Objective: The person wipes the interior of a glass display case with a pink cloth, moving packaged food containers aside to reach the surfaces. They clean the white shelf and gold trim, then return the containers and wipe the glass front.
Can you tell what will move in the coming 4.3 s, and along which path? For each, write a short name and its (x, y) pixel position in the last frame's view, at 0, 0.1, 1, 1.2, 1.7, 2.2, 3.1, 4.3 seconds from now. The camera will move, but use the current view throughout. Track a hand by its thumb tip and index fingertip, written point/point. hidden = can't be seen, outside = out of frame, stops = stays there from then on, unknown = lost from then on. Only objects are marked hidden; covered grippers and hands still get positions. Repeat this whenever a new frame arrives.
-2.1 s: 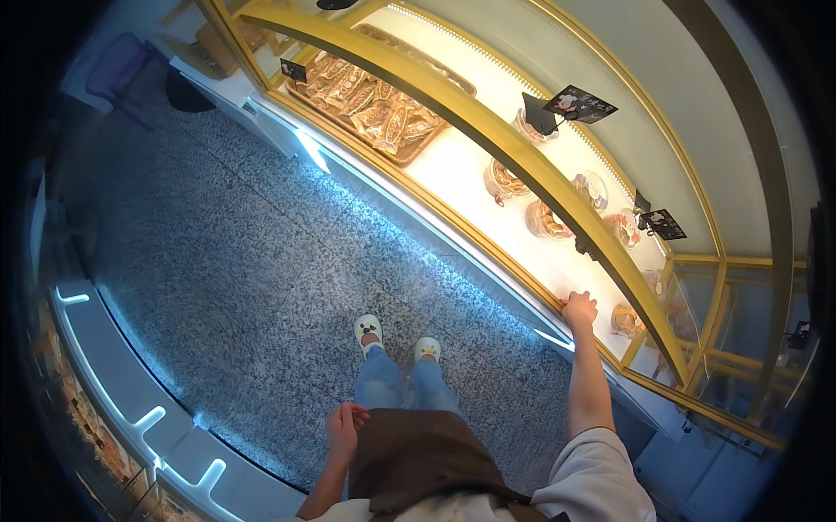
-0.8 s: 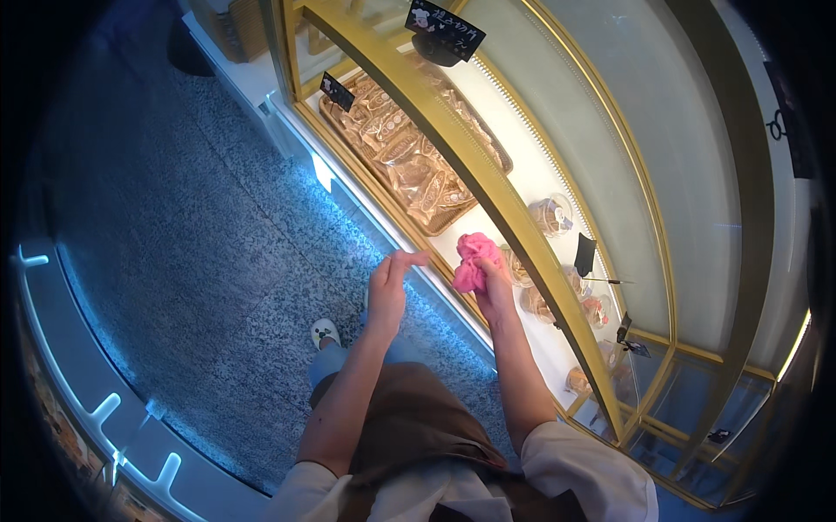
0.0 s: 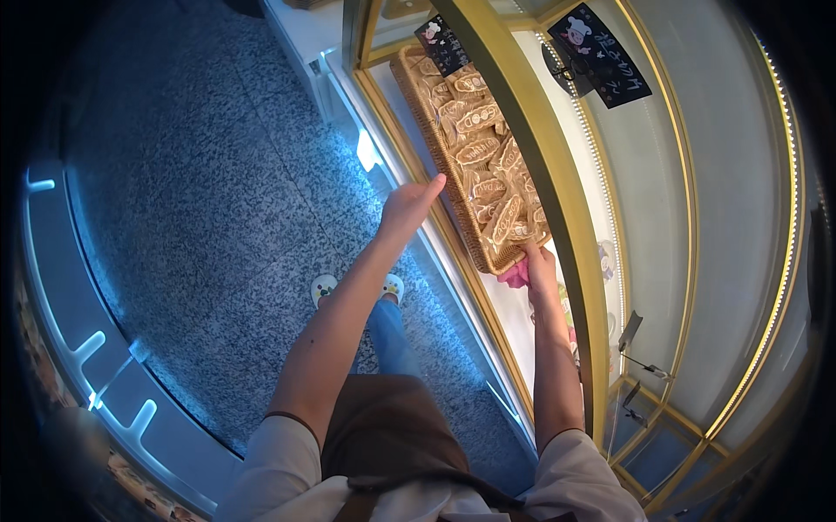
pink cloth: (516, 274) (514, 282) (551, 249) (568, 214) (548, 162) (531, 157) (498, 95) (543, 84)
wicker basket of wrapped pastries: (483, 159) (487, 163) (344, 230) (336, 244) (328, 265) (327, 262) (328, 266) (321, 267)
left hand: (442, 178)/(434, 202) (445, 170)/(437, 197) (259, 287)/(268, 284) (256, 309)/(266, 301) (256, 336)/(263, 331) (254, 332)/(265, 325) (268, 342)/(275, 337) (268, 343)/(275, 337)
right hand: (524, 238)/(509, 251) (523, 249)/(507, 260) (556, 244)/(560, 242) (571, 204)/(575, 211) (552, 163)/(555, 151) (520, 161)/(531, 147) (502, 91)/(504, 82) (542, 87)/(541, 76)

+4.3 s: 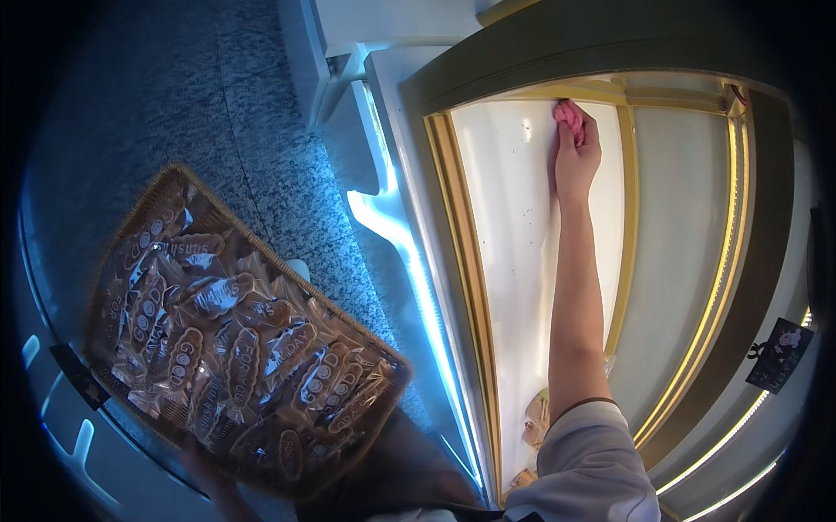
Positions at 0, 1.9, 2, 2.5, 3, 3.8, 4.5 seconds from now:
pink cloth: (568, 119) (431, 132) (433, 132) (367, 171) (429, 225) (374, 216) (346, 168)
wicker basket of wrapped pastries: (238, 339) (239, 348) (238, 349) (234, 359) (237, 362) (250, 349) (245, 343)
left hand: (183, 429)/(193, 413) (180, 429)/(182, 415) (180, 430)/(183, 415) (187, 448)/(191, 425) (186, 448)/(189, 427) (199, 431)/(201, 406) (201, 444)/(203, 420)
right hand: (566, 123)/(568, 108) (426, 134)/(422, 114) (425, 134)/(421, 112) (388, 133)/(381, 120) (451, 272)/(451, 253) (391, 199)/(378, 205) (375, 161)/(378, 155)

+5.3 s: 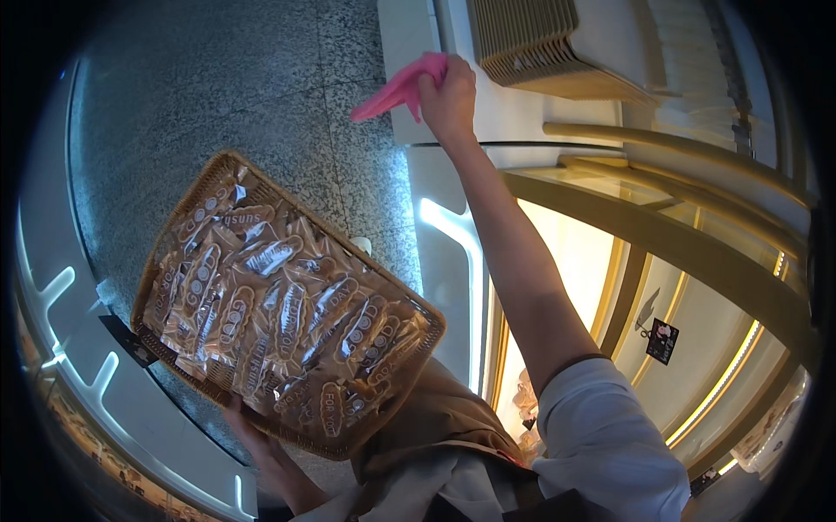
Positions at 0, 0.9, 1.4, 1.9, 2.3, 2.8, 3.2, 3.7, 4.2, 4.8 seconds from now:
pink cloth: (406, 86) (505, 162) (411, 430) (386, 455) (451, 356) (424, 300) (426, 363) (410, 291) (281, 241) (309, 338)
wicker basket of wrapped pastries: (281, 308) (280, 303) (295, 326) (323, 341) (236, 330) (239, 332) (239, 331) (237, 330) (221, 347) (230, 348)
left hand: (232, 396)/(229, 376) (212, 382)/(217, 357) (210, 366)/(219, 345) (235, 355)/(241, 333) (166, 381)/(178, 359) (167, 383)/(180, 360) (163, 377)/(176, 354) (162, 376)/(172, 354) (159, 401)/(169, 380) (168, 378)/(179, 363)
right hand: (429, 78)/(436, 66) (495, 190)/(497, 175) (426, 404)/(406, 408) (420, 444)/(384, 426) (476, 360)/(468, 338) (409, 337)/(409, 324) (414, 395)/(416, 382) (397, 309)/(392, 295) (284, 272)/(287, 250) (302, 354)/(291, 327)

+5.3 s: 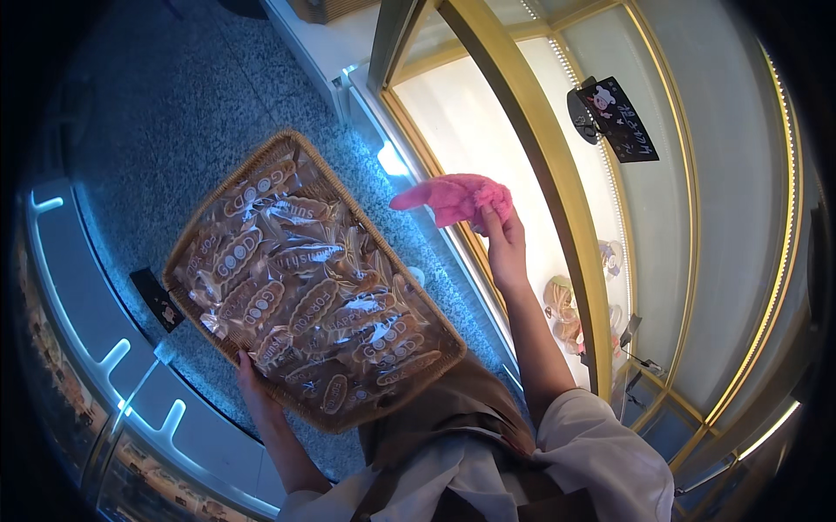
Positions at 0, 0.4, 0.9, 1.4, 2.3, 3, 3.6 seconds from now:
pink cloth: (460, 201) (431, 106) (441, 133) (369, 193) (486, 236) (449, 388) (553, 418)
wicker basket of wrapped pastries: (307, 284) (309, 291) (307, 291) (293, 301) (310, 286) (439, 213) (501, 145)
left hand: (237, 351)/(250, 336) (238, 354)/(247, 341) (241, 354)/(251, 339) (240, 367)/(249, 347) (236, 344)/(249, 329) (375, 234)/(378, 225) (440, 138)/(437, 150)
right hand: (481, 203)/(471, 196) (428, 116)/(427, 108) (442, 140)/(444, 141) (384, 200)/(374, 199) (489, 259)/(490, 252) (455, 395)/(449, 373) (614, 433)/(606, 381)

